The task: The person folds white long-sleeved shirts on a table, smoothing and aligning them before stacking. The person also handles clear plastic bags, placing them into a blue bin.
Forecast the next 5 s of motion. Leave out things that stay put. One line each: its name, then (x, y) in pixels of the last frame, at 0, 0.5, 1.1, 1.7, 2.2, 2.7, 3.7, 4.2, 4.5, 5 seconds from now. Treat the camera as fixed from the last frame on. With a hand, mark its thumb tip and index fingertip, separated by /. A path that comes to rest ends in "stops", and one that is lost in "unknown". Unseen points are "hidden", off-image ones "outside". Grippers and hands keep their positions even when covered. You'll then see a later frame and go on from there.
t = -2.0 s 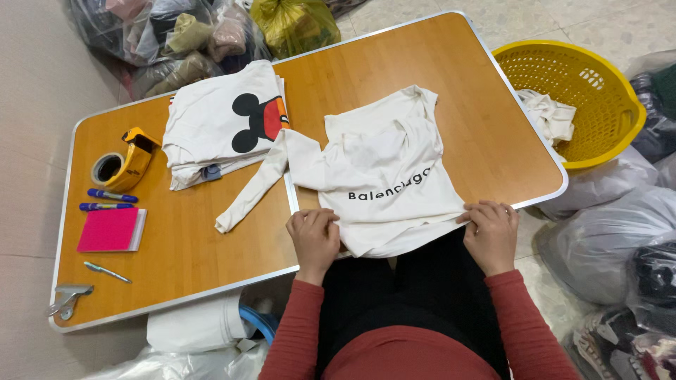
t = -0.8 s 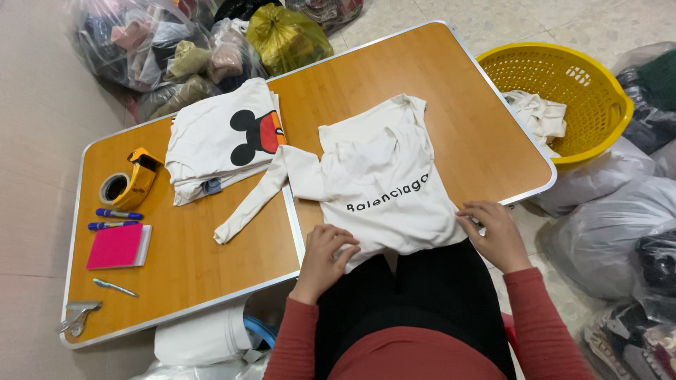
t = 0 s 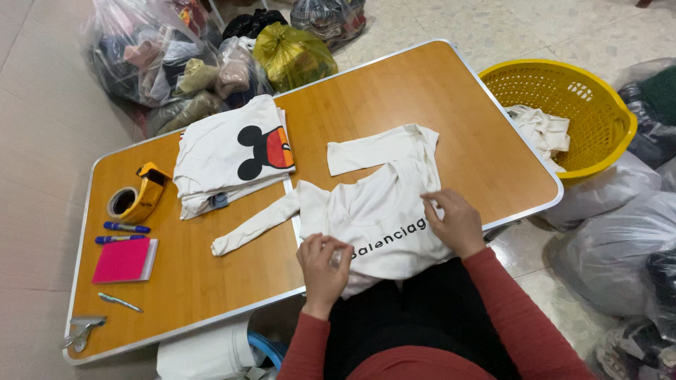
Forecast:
white long-sleeved Balenciaga shirt: (376, 216) (376, 218) (380, 230) (414, 249) (401, 297) (394, 288) (399, 297) (418, 279) (445, 264) (482, 260)
left hand: (351, 250)/(344, 250) (333, 204)/(330, 191) (336, 205)/(330, 201) (359, 290)/(368, 285) (395, 263)/(396, 255) (384, 260)/(378, 256) (389, 264)/(384, 256) (413, 293)/(402, 267) (406, 280)/(406, 275) (427, 263)/(440, 249)
right hand: (426, 203)/(425, 199) (413, 176)/(410, 160) (423, 173)/(420, 167) (462, 193)/(465, 184) (409, 256)/(404, 252) (404, 258)/(387, 245) (411, 269)/(395, 250) (447, 252)/(434, 240) (522, 262)/(506, 255) (561, 252)/(565, 252)

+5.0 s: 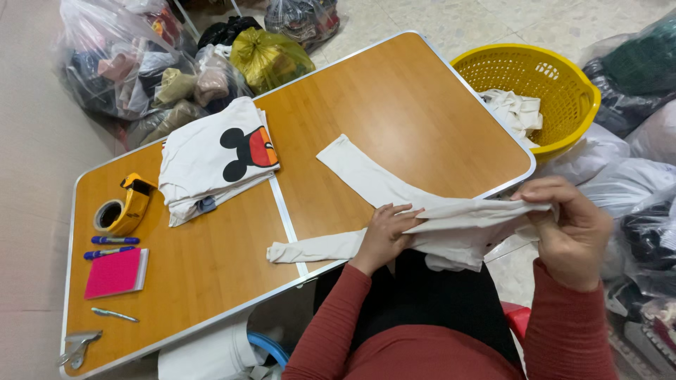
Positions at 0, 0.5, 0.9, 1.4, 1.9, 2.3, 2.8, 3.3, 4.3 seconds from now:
white long-sleeved Balenciaga shirt: (459, 224) (504, 212) (513, 197) (395, 164) (370, 171) (362, 151) (364, 153) (369, 151) (372, 164)
left hand: (411, 236)/(422, 221) (399, 219)/(388, 211) (338, 219)/(334, 219) (246, 195)/(231, 188) (339, 216)/(320, 197) (334, 199)/(316, 185) (335, 201)/(316, 186) (337, 206)/(319, 192) (380, 216)/(373, 213)
right hand: (525, 204)/(528, 202) (618, 182)/(642, 175) (636, 163)/(650, 149) (445, 92)/(454, 65) (387, 208)/(387, 183) (384, 184)/(382, 160) (387, 218)/(392, 214) (421, 163)/(419, 166) (395, 217)/(392, 208)

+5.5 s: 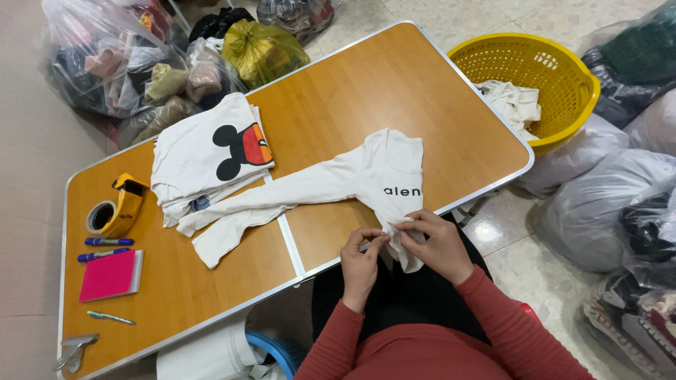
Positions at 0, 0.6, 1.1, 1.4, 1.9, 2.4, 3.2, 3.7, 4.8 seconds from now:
left hand: (385, 238)/(381, 235) (385, 234)/(382, 233) (394, 244)/(383, 230) (387, 235)/(386, 227) (382, 248)/(384, 239) (369, 244)/(378, 238) (393, 244)/(391, 233) (386, 239)/(384, 232) (394, 242)/(390, 240)
right hand: (398, 234)/(396, 222) (392, 251)/(396, 230) (407, 227)/(406, 216) (404, 233)/(402, 221) (419, 220)/(421, 194) (432, 219)/(421, 213) (405, 238)/(398, 227) (403, 244)/(394, 228) (403, 248)/(405, 236)

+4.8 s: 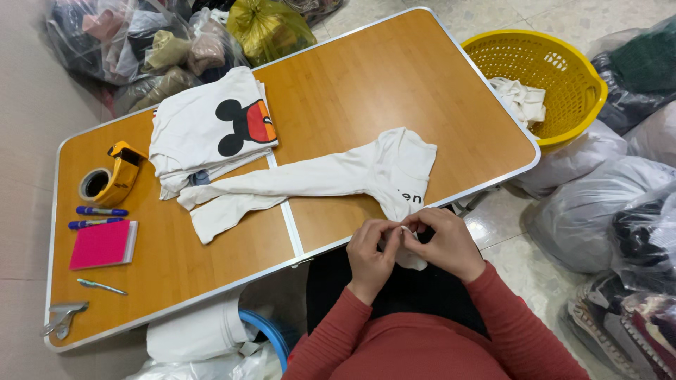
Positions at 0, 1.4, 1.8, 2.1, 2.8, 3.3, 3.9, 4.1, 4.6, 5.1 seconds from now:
white long-sleeved Balenciaga shirt: (384, 175) (387, 181) (384, 138) (398, 180) (393, 179) (393, 180) (378, 182) (382, 200) (395, 187) (395, 91)
left hand: (400, 229)/(395, 227) (376, 244)/(372, 242) (317, 219)/(317, 216) (327, 228)/(328, 222) (320, 230)/(328, 221) (312, 225)/(318, 219) (299, 183)/(301, 176) (284, 153)/(288, 147) (284, 142)/(286, 133) (276, 126)/(281, 115)
right hand: (407, 236)/(409, 224) (350, 207)/(348, 178) (443, 112)/(422, 113) (463, 181)/(422, 206) (401, 210)/(405, 205) (412, 221)/(404, 214) (426, 170)/(429, 161) (430, 178)/(431, 175) (442, 188)/(447, 170) (448, 115)/(447, 107)

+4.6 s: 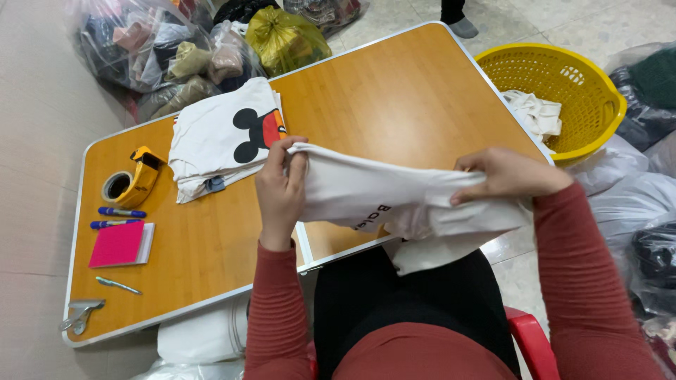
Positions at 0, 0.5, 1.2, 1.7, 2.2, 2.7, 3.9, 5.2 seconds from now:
white long-sleeved Balenciaga shirt: (407, 201) (408, 104) (373, 165) (379, 178) (370, 174) (371, 181) (370, 176) (355, 180)
left hand: (298, 153)/(300, 144) (289, 136)/(295, 125) (316, 219)/(314, 212) (334, 182)/(332, 176) (349, 186)/(332, 160) (385, 164)/(380, 142) (334, 204)/(319, 183) (359, 182)/(345, 157)
right hand: (455, 203)/(459, 185) (461, 129)/(460, 122) (405, 190)/(413, 188) (398, 166)/(415, 160) (404, 165)/(418, 161) (385, 159)/(404, 162) (334, 178)/(329, 153) (433, 191)/(446, 166)

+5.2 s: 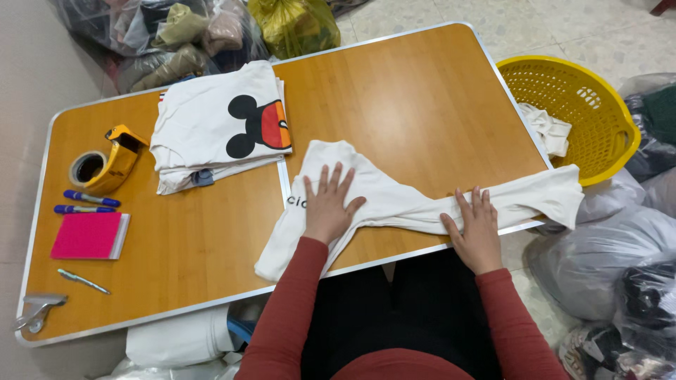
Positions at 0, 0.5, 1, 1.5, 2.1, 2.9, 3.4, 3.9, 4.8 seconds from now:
white long-sleeved Balenciaga shirt: (359, 195) (288, 214) (286, 210) (289, 211) (289, 207) (291, 210) (287, 207) (286, 203) (293, 201)
left hand: (364, 199)/(351, 168) (279, 212)/(249, 199) (282, 216)/(256, 198) (309, 216)/(294, 196) (298, 202)/(290, 192) (377, 234)/(365, 199) (360, 222)/(353, 203) (306, 204)/(296, 187) (295, 211)/(297, 204)
right hand: (444, 217)/(460, 191) (442, 187)/(445, 166) (459, 162)/(455, 148) (449, 139)/(460, 135) (490, 210)/(483, 203) (489, 180)/(507, 171) (489, 172)/(499, 161) (403, 127)/(386, 112) (495, 129)/(489, 136)

